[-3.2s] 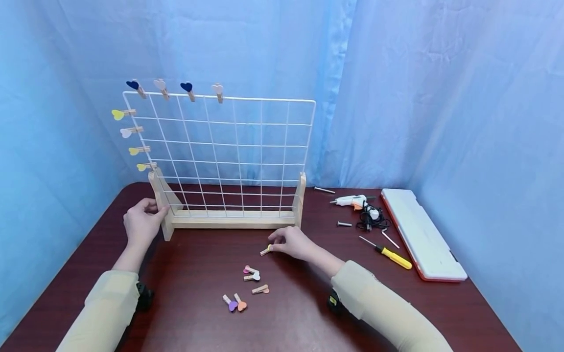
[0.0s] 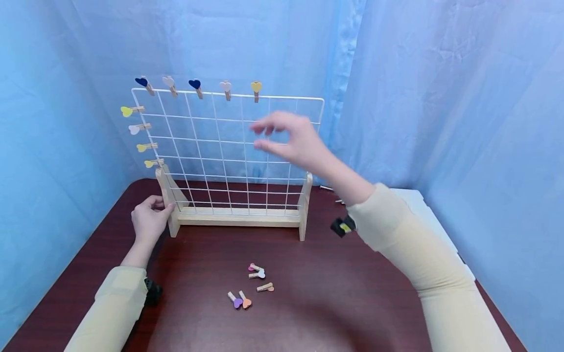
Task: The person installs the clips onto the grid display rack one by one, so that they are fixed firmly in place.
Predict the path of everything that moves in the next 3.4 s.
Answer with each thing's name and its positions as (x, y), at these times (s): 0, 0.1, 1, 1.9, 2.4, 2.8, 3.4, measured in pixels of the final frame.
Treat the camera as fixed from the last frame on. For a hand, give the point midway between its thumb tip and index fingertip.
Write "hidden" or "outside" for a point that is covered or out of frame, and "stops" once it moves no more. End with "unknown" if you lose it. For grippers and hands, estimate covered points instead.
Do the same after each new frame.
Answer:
white heart clip: (257, 275) (257, 275) (257, 273) (273, 220) (293, 125) (290, 89) (286, 93)
right hand: (257, 139) (257, 168) (262, 275) (276, 218) (296, 119) (291, 82) (285, 86)

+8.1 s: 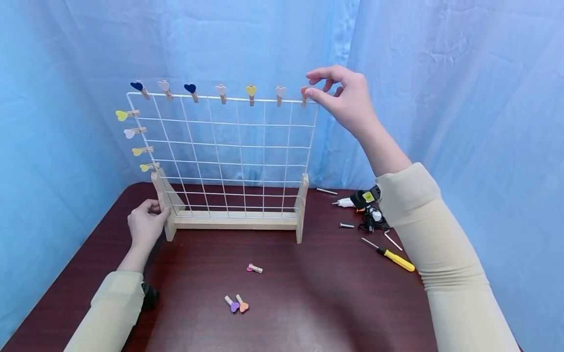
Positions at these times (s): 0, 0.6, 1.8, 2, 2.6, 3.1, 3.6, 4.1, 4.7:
magenta heart clip: (255, 268) (255, 268) (255, 265) (260, 254) (306, 179) (332, 124) (325, 117) stops
right hand: (311, 85) (266, 203) (256, 264) (261, 254) (310, 177) (342, 125) (333, 117) (337, 119) (276, 208)

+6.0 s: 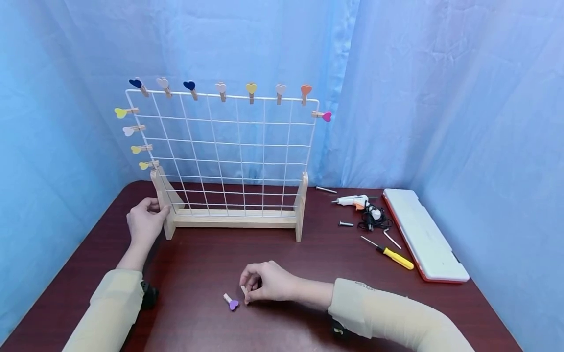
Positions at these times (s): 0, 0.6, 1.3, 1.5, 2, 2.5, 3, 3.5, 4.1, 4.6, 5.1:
orange heart clip: (246, 293) (285, 226) (325, 147) (325, 140) (317, 139) stops
purple heart clip: (232, 302) (232, 302) (232, 302) (232, 302) (232, 302) (232, 302) (232, 302) (232, 302) (231, 300) (247, 272) (304, 190)
right hand: (249, 289) (288, 224) (334, 145) (333, 138) (325, 138) (322, 151) (263, 237) (232, 291) (239, 300) (251, 272) (309, 190)

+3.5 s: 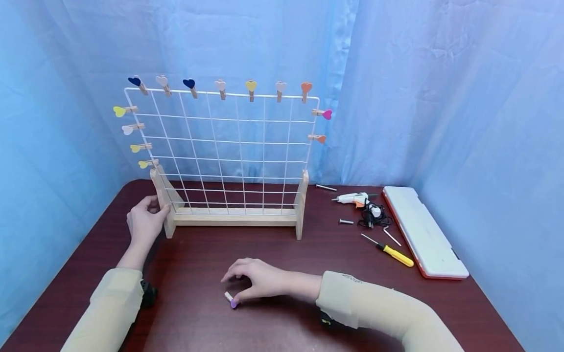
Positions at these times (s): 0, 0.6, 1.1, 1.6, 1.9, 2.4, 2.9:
purple heart clip: (232, 300) (232, 298) (247, 271) (305, 189) (323, 164) (315, 154) (313, 155)
right hand: (233, 289) (240, 298) (252, 271) (310, 188) (330, 161) (323, 151) (321, 154)

